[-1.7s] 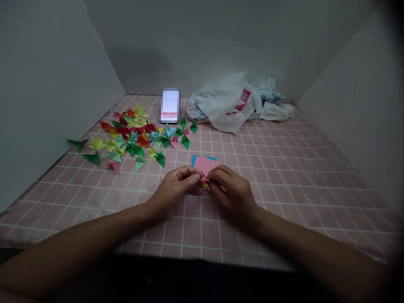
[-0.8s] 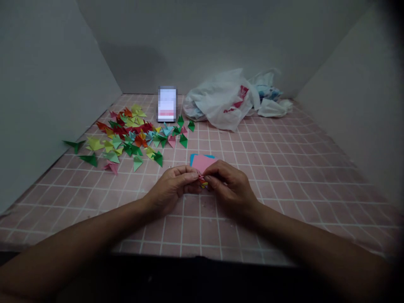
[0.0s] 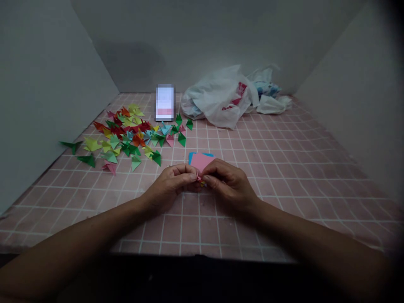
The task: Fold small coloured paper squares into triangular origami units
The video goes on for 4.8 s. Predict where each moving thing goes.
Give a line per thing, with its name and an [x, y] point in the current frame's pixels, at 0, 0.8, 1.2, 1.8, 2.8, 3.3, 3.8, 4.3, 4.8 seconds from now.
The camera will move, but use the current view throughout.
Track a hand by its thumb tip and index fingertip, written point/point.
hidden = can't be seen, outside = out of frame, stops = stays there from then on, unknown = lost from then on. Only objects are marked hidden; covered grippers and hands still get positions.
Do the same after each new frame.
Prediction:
folded pink origami unit: [199, 178] [199, 178] [202, 177] [202, 179] [196, 181] [193, 184] [196, 180] [193, 175] [191, 175]
left hand: [199, 177]/[197, 180] [200, 178]/[197, 180] [202, 179]/[198, 182] [202, 176]/[200, 179] [200, 175]/[192, 175] [199, 174]/[191, 176] [202, 180]/[192, 177] [196, 175]/[191, 173] [195, 173]/[190, 171]
right hand: [203, 176]/[203, 182] [204, 180]/[198, 182] [208, 174]/[208, 181] [207, 177]/[207, 183] [202, 182]/[199, 184] [202, 186]/[197, 194] [203, 181]/[199, 185] [203, 182]/[191, 174] [202, 182]/[188, 175]

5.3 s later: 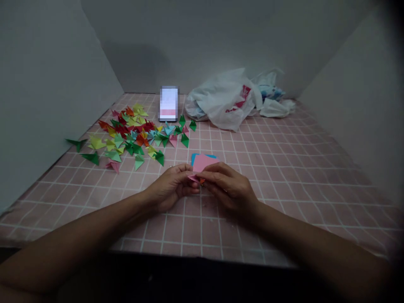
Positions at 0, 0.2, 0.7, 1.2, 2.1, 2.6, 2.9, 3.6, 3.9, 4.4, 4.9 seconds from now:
folded pink origami unit: [194, 178] [193, 177] [193, 177] [197, 181] [202, 174] [199, 178] [199, 175] [202, 174] [205, 173] stops
left hand: [200, 175]/[195, 174] [199, 174]/[195, 173] [198, 173]/[195, 173] [202, 177]/[195, 176] [206, 176]/[205, 168] [202, 172]/[198, 175] [201, 179]/[200, 173] [204, 182]/[199, 172] [201, 178]/[198, 176] [201, 178]/[201, 174] [199, 178]/[201, 174]
right hand: [206, 182]/[194, 177] [206, 182]/[193, 175] [208, 182]/[193, 177] [205, 183]/[199, 184] [207, 178]/[208, 184] [207, 186]/[200, 190] [206, 183]/[205, 185] [207, 179]/[204, 183] [211, 176]/[209, 182] stops

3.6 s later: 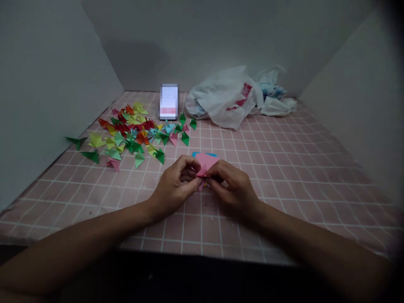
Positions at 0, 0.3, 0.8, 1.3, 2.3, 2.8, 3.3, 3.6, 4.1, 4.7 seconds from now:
folded pink origami unit: [203, 173] [205, 171] [206, 171] [206, 170] [206, 173] [204, 173] [202, 174] [199, 175] [195, 172] [194, 169]
left hand: [204, 180]/[199, 170] [202, 176]/[199, 174] [201, 176]/[201, 172] [199, 176]/[202, 172] [206, 177]/[203, 182] [204, 175]/[200, 180] [202, 173]/[196, 182] [203, 174]/[195, 181] [199, 169]/[194, 178] [195, 164]/[188, 171]
right hand: [208, 177]/[204, 181] [212, 174]/[210, 180] [212, 174]/[211, 181] [213, 173]/[211, 180] [211, 175]/[208, 182] [209, 177]/[204, 182] [206, 177]/[204, 182] [203, 178]/[203, 182] [203, 175]/[200, 178] [202, 168]/[199, 172]

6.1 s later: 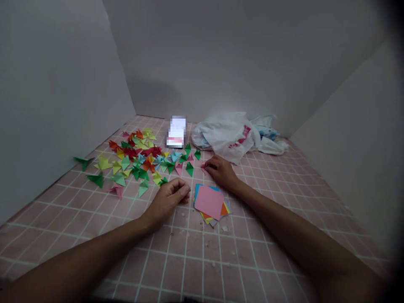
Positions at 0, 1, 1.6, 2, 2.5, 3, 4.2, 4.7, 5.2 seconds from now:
pink paper square: [209, 202] [209, 202] [209, 202] [211, 203] [213, 203] [212, 205] [224, 220] [223, 223] [226, 235]
left hand: [192, 186]/[187, 194] [193, 188]/[189, 195] [194, 188]/[188, 195] [199, 202]/[200, 198] [202, 209]/[208, 202] [202, 212]/[207, 199] [211, 217]/[206, 218] [211, 215]/[202, 225] [214, 228]/[214, 232]
right hand: [206, 167]/[203, 168] [201, 162]/[199, 165] [208, 162]/[206, 162] [217, 202]/[216, 195] [217, 218]/[215, 208] [214, 220]/[216, 211] [225, 216]/[229, 220] [226, 216]/[226, 224] [236, 231]/[233, 241]

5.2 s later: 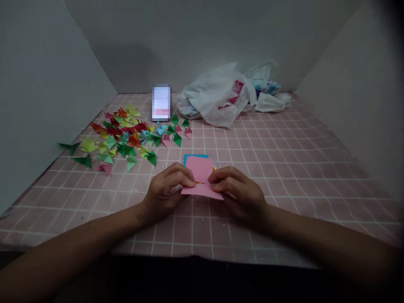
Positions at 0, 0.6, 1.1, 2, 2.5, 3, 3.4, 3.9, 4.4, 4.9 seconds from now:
pink paper square: [202, 189] [204, 197] [203, 190] [201, 177] [202, 187] [202, 185] [202, 184] [203, 183] [203, 179] [202, 183]
left hand: [195, 186]/[194, 190] [195, 193]/[200, 192] [199, 188]/[197, 194] [191, 180]/[192, 182] [198, 183]/[193, 185] [195, 183]/[195, 181] [190, 181]/[192, 183] [195, 185]/[198, 181] [195, 181]/[192, 188] [197, 183]/[192, 191]
right hand: [218, 188]/[214, 196] [218, 197]/[208, 201] [205, 191]/[212, 197] [213, 174]/[208, 177] [207, 185]/[207, 184] [209, 185]/[207, 180] [214, 186]/[212, 185] [214, 182]/[212, 181] [213, 180]/[209, 180] [208, 183]/[212, 189]

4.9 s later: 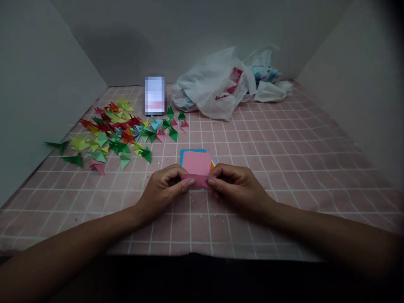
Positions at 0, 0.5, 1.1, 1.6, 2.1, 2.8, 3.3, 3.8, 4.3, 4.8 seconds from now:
pink paper square: [198, 180] [198, 181] [199, 182] [201, 191] [200, 190] [200, 192] [200, 189] [199, 188] [200, 184] [201, 184]
left hand: [194, 180]/[189, 189] [193, 180]/[189, 189] [195, 182]/[190, 190] [197, 186]/[192, 195] [196, 184]/[190, 193] [197, 187]/[192, 196] [199, 188]/[194, 193] [202, 190]/[197, 197] [198, 185]/[186, 192] [198, 186]/[190, 196]
right hand: [206, 180]/[210, 186] [206, 180]/[210, 185] [208, 179]/[213, 187] [204, 188]/[207, 197] [201, 188]/[208, 196] [199, 190]/[210, 198] [201, 191]/[206, 196] [204, 188]/[211, 197] [205, 184]/[212, 192] [198, 191]/[210, 197]

